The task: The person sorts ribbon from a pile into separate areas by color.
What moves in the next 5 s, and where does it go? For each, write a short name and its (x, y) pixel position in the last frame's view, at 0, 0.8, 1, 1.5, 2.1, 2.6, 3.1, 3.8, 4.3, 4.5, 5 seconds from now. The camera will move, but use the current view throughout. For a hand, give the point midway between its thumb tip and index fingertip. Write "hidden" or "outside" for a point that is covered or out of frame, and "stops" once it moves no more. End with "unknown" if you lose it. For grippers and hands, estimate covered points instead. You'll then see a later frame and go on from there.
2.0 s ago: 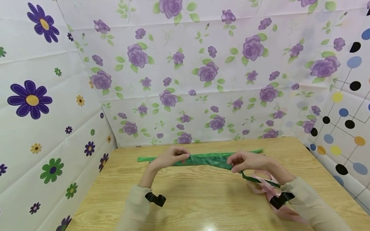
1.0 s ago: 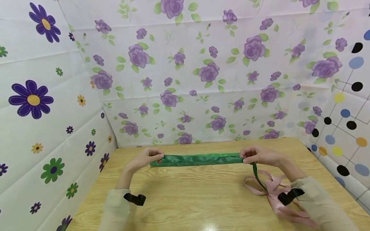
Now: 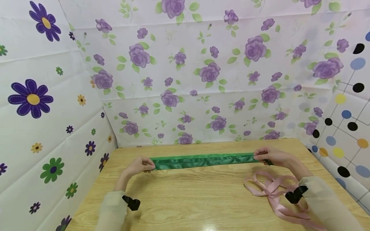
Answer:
dark green satin ribbon: (206, 163) (208, 171) (209, 170) (209, 168) stops
left hand: (154, 165) (155, 169) (155, 168) (152, 168) (152, 167) (147, 163) (150, 156) (163, 161) (173, 164) (178, 166) (189, 170)
right hand: (251, 158) (255, 163) (257, 163) (258, 160) (260, 158) (262, 157) (255, 155) (255, 160) (255, 167) (253, 168) (252, 170)

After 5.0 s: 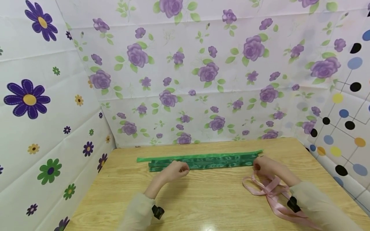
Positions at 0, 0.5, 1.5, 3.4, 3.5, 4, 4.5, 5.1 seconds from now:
short pink satin ribbon: (257, 176) (248, 164) (229, 164) (208, 180) stops
left hand: (188, 170) (202, 172) (214, 165) (169, 179) (168, 179) (162, 181) (161, 180) (157, 177)
right hand: (251, 169) (245, 162) (230, 158) (244, 174) (245, 175) (244, 173) (245, 173) (243, 168)

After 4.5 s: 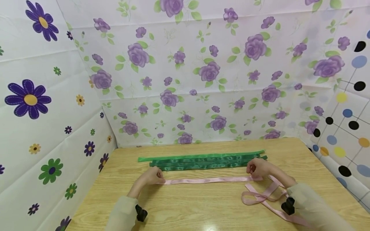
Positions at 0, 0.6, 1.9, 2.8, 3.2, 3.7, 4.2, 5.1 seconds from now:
long pink satin ribbon: (247, 200) (247, 200) (247, 200) (246, 180) (240, 171) (232, 168) (222, 167) (212, 168)
left hand: (162, 180) (158, 177) (185, 176) (212, 180) (231, 172) (215, 173) (189, 167) (156, 171)
right hand: (246, 173) (244, 168) (246, 183) (243, 176) (236, 167) (240, 159) (251, 163) (266, 161)

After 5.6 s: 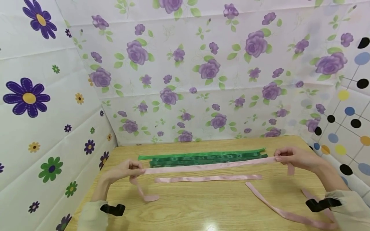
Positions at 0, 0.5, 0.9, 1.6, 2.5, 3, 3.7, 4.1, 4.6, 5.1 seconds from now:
long pink satin ribbon: (210, 167) (211, 180) (210, 184) stops
left hand: (141, 173) (136, 184) (129, 188) (123, 184) (116, 182) (120, 176) (141, 168) (156, 170) (172, 177) (187, 187)
right hand: (273, 160) (282, 167) (285, 173) (294, 175) (296, 166) (285, 163) (272, 171) (266, 181) (265, 201) (275, 206)

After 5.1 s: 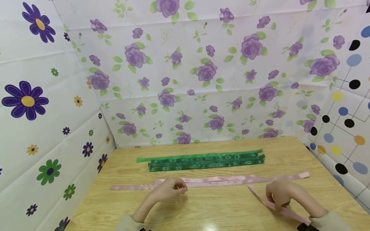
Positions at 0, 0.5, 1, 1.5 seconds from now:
pink satin ribbon: (284, 212) (278, 202) (259, 207) hidden
left hand: (186, 188) (207, 189) (218, 187) unknown
right hand: (272, 205) (249, 193) (226, 189) unknown

